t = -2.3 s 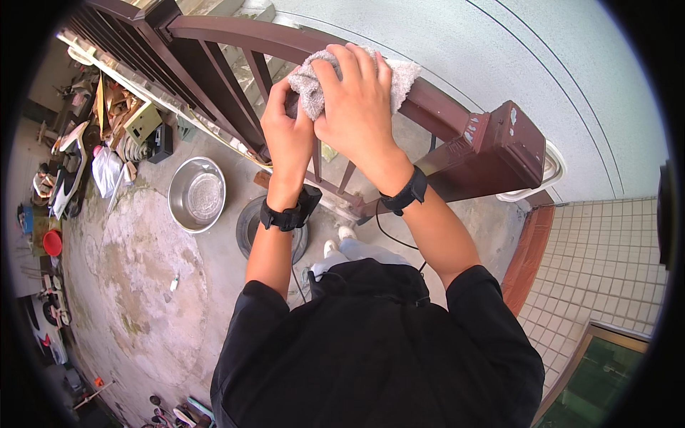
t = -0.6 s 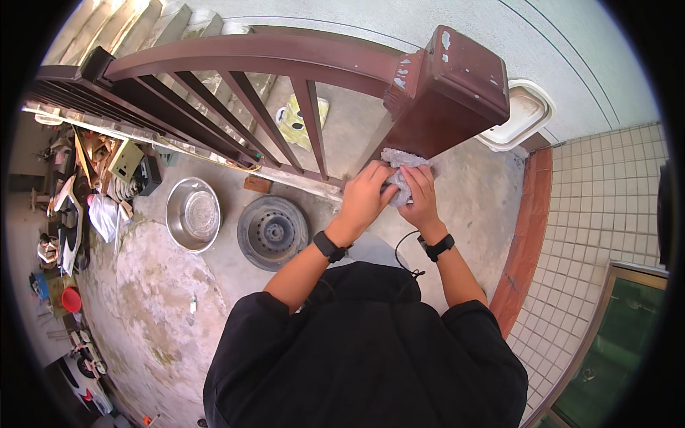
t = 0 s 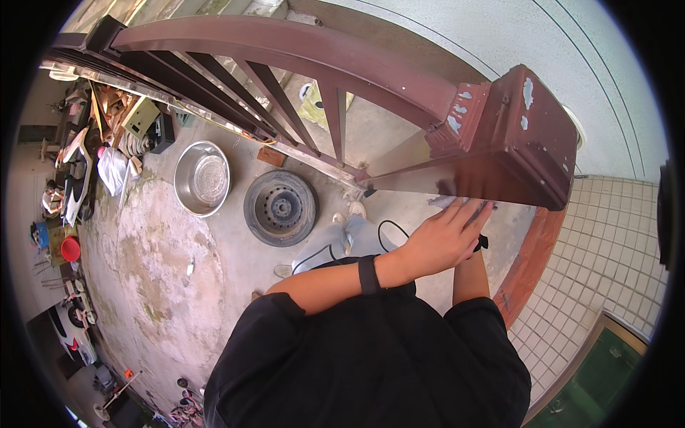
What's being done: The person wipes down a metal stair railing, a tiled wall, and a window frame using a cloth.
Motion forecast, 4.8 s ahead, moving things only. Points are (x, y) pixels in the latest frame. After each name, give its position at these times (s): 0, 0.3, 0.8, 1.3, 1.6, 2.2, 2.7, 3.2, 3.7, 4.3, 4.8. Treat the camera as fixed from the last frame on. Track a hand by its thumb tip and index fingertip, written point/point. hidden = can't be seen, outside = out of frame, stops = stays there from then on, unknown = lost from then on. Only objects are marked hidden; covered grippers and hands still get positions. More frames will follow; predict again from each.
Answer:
grey cleaning cloth: (447, 202) (439, 203) (506, 206) (448, 199) (365, 134) (294, 47) (306, 101) (312, 104) (330, 126) (261, 137) (223, 90)
left hand: (475, 238)/(488, 205) (458, 240)/(468, 208) (484, 250)/(498, 225) (406, 243)/(417, 216) (352, 182)/(344, 141) (301, 72)/(285, 55) (314, 124)/(299, 89) (320, 133)/(304, 88) (321, 147)/(327, 115) (249, 158)/(257, 126) (217, 104)/(212, 87)
right hand: (455, 196)/(476, 182) (447, 203)/(466, 190) (454, 228)/(472, 220) (423, 216)/(448, 206) (347, 163)/(377, 142) (284, 54)/(317, 29) (293, 104)/(321, 82) (297, 106)/(328, 81) (328, 127)/(349, 117) (249, 145)/(266, 125) (222, 108)/(213, 80)

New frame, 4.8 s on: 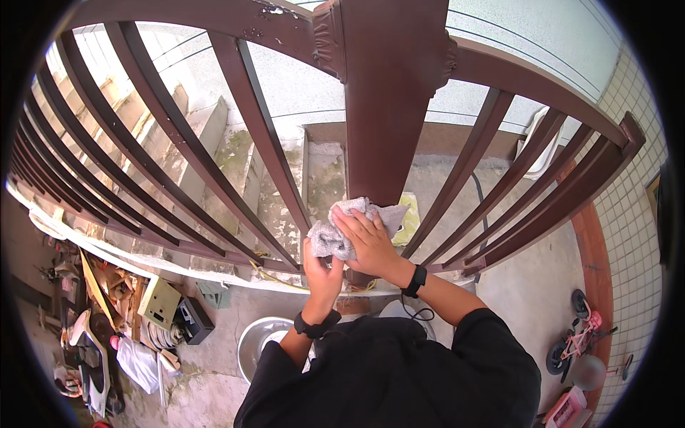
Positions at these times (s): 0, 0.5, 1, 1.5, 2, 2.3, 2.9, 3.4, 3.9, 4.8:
grey cleaning cloth: (345, 229) (394, 206) (332, 207) (341, 226) (360, 203) (411, 170) (399, 182) (380, 230) (404, 232) (447, 236)
left hand: (339, 250)/(325, 231) (389, 235)/(381, 208) (335, 237)/(321, 206) (337, 242)/(342, 228) (376, 257)/(338, 222) (425, 240)/(429, 198) (400, 261)/(404, 220) (374, 281)/(376, 252) (389, 270)/(384, 235) (442, 254)/(438, 232)
right hand: (345, 255)/(336, 217) (384, 225)/(400, 186) (335, 230)/(328, 194) (336, 246)/(330, 224) (359, 221)/(381, 201) (405, 179)/(411, 151) (389, 189)/(385, 169) (375, 238)/(366, 230) (390, 258)/(418, 226) (443, 253)/(462, 225)

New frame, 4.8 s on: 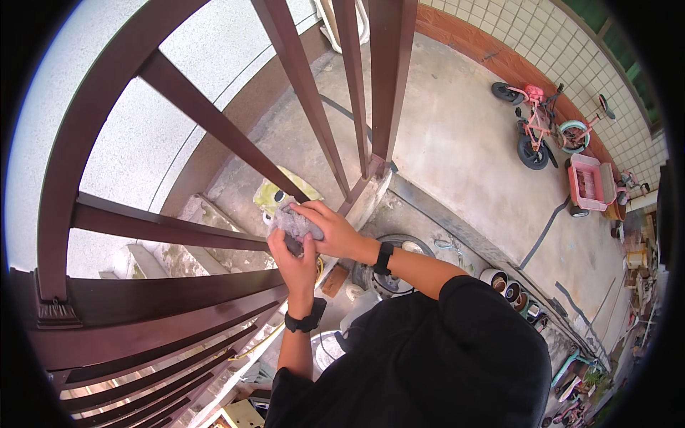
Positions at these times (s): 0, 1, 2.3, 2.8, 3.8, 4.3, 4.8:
grey cleaning cloth: (293, 225) (381, 10) (371, 23) (366, 78) (377, 99) (371, 60) (364, 50)
left hand: (307, 238)/(285, 228) (400, 33)/(383, 17) (395, 43)/(371, 24) (369, 90)/(359, 80) (375, 112)/(369, 110) (377, 86)/(359, 68) (403, 105)/(372, 63)
right hand: (306, 238)/(292, 207) (376, 31)/(385, 9) (370, 39)/(373, 15) (370, 97)/(361, 81) (385, 120)/(370, 107) (369, 75)/(382, 37) (381, 57)/(366, 23)

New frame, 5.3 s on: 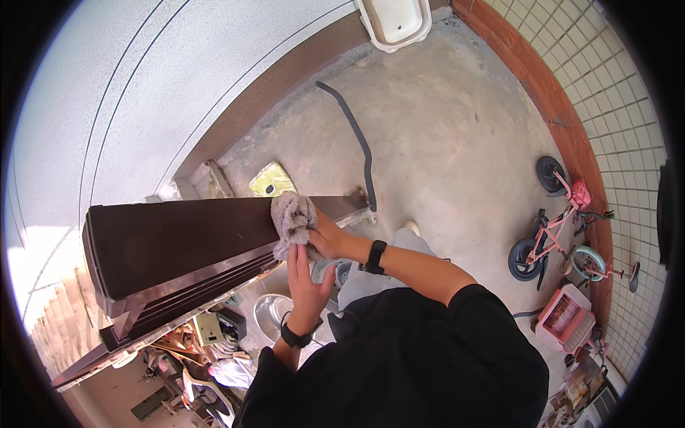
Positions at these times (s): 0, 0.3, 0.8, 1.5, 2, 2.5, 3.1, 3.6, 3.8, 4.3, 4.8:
grey cleaning cloth: (293, 221) (297, 247) (315, 229) (281, 253) (313, 249) (299, 201) (318, 31) outside outside hidden hidden
left hand: (328, 270)/(298, 245) (333, 285)/(300, 267) (372, 256)/(321, 241) (378, 200)/(311, 225) (386, 204)/(337, 233) (347, 177)/(301, 181) (318, 39)/(305, 33) outside outside unknown
right hand: (299, 234)/(287, 200) (307, 271)/(288, 237) (324, 245)/(301, 230) (286, 251)/(275, 262) (314, 246)/(302, 257) (303, 199)/(332, 195) (329, 24)/(319, 21) outside outside unknown

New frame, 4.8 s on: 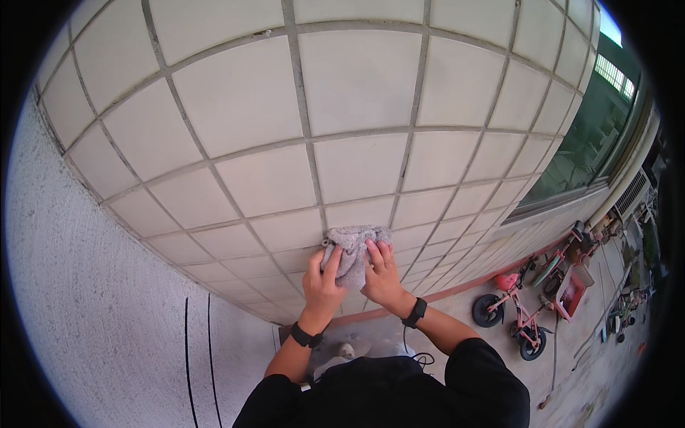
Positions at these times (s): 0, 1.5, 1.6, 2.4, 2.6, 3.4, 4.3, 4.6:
grey cleaning cloth: (354, 251) (508, 191) (515, 193) (524, 207) (500, 233) (346, 268) (351, 231) (279, 266)
left hand: (344, 268)/(338, 246) (507, 216)/(511, 179) (512, 219)/(517, 182) (520, 240)/(530, 208) (496, 260)/(507, 231) (357, 302)/(334, 277) (365, 272)/(329, 232) (284, 286)/(255, 275)
right hand: (362, 270)/(356, 251) (486, 199)/(503, 181) (490, 202)/(506, 184) unknown

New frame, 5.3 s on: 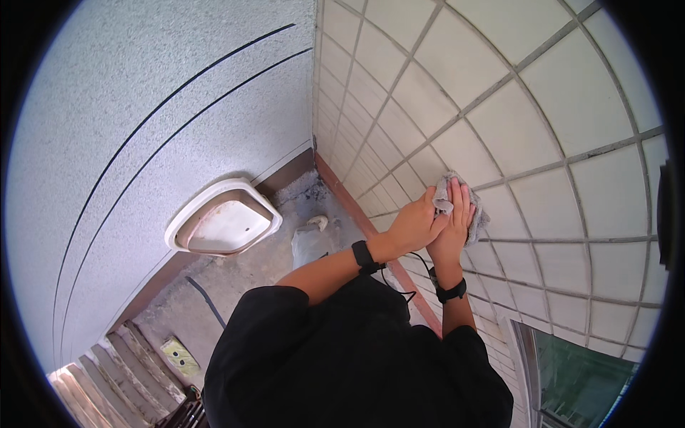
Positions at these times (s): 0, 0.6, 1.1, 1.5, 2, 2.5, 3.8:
grey cleaning cloth: (458, 204) (375, 256) (225, 389) (193, 416) outside outside outside
left hand: (445, 216)/(434, 194) (380, 263)/(363, 245) (221, 394)/(209, 385) outside/(183, 427) outside outside outside
right hand: (432, 210)/(445, 183) (373, 264)/(372, 237) (236, 390)/(203, 367) (202, 407)/(191, 403) outside outside outside

